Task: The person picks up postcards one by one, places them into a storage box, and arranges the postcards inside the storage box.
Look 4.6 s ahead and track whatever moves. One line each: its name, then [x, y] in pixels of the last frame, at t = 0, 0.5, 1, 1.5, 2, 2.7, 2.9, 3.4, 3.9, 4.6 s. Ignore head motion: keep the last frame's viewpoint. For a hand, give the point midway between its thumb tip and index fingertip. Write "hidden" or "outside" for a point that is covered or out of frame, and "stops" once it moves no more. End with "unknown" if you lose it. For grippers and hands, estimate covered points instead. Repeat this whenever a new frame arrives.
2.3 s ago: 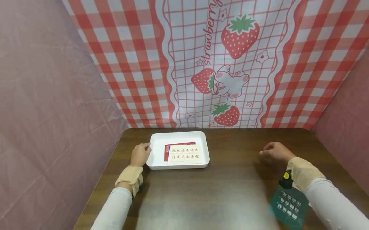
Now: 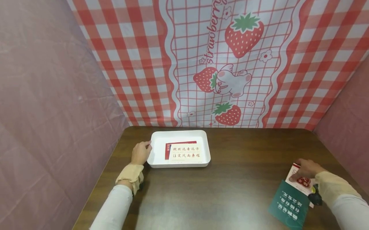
cream and red Good Luck postcard: [301, 183] [301, 182] [301, 182] [301, 180] [303, 177] [305, 171] [304, 168] [306, 163] [301, 158] [290, 150]

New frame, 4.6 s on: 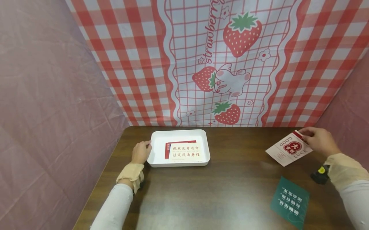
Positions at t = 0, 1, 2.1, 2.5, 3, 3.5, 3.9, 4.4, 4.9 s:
cream and red Good Luck postcard: [289, 148] [279, 144] [268, 140] [263, 139] [253, 137] [245, 136] [239, 136] [237, 134] [229, 134]
right hand: [302, 133] [294, 131] [286, 130] [282, 130] [272, 127] [263, 126] [258, 127] [256, 125] [248, 126]

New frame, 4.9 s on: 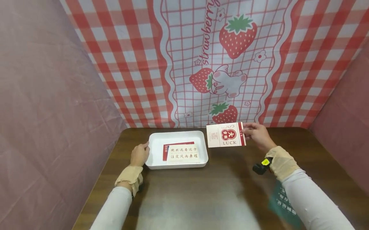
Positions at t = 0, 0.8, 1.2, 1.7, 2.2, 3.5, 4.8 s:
cream and red Good Luck postcard: [226, 135] [211, 138] [204, 143] [193, 146] [189, 150] [188, 153] [188, 153]
right hand: [245, 126] [228, 130] [221, 135] [211, 139] [206, 142] [226, 142] [251, 152]

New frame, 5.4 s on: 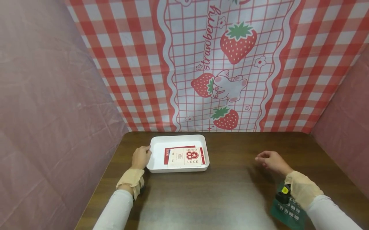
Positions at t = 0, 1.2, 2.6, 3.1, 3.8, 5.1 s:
green postcard with white text: [289, 207] [289, 207] [291, 206] [289, 203] [287, 200] [285, 200]
right hand: [258, 158] [273, 164] [285, 186] unknown

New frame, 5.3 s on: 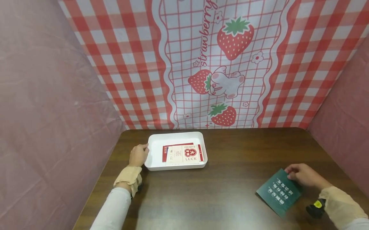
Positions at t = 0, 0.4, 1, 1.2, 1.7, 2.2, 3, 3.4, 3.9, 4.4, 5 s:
green postcard with white text: [280, 192] [273, 182] [269, 176] [268, 174] [263, 168] [258, 156] [243, 147] [235, 144] [222, 142] [212, 141] [199, 145]
right hand: [289, 174] [287, 169] [285, 164] [284, 162] [281, 158] [278, 150] [264, 142] [255, 138] [243, 137] [231, 136] [216, 139]

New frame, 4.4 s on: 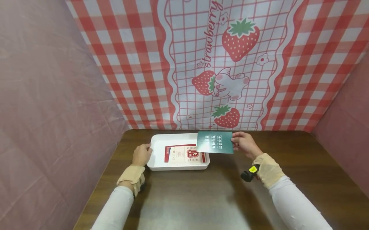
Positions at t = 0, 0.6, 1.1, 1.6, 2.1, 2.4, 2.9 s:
green postcard with white text: [215, 142] [201, 146] [192, 151] [190, 153] [187, 156] stops
right hand: [235, 138] [219, 140] [210, 144] stops

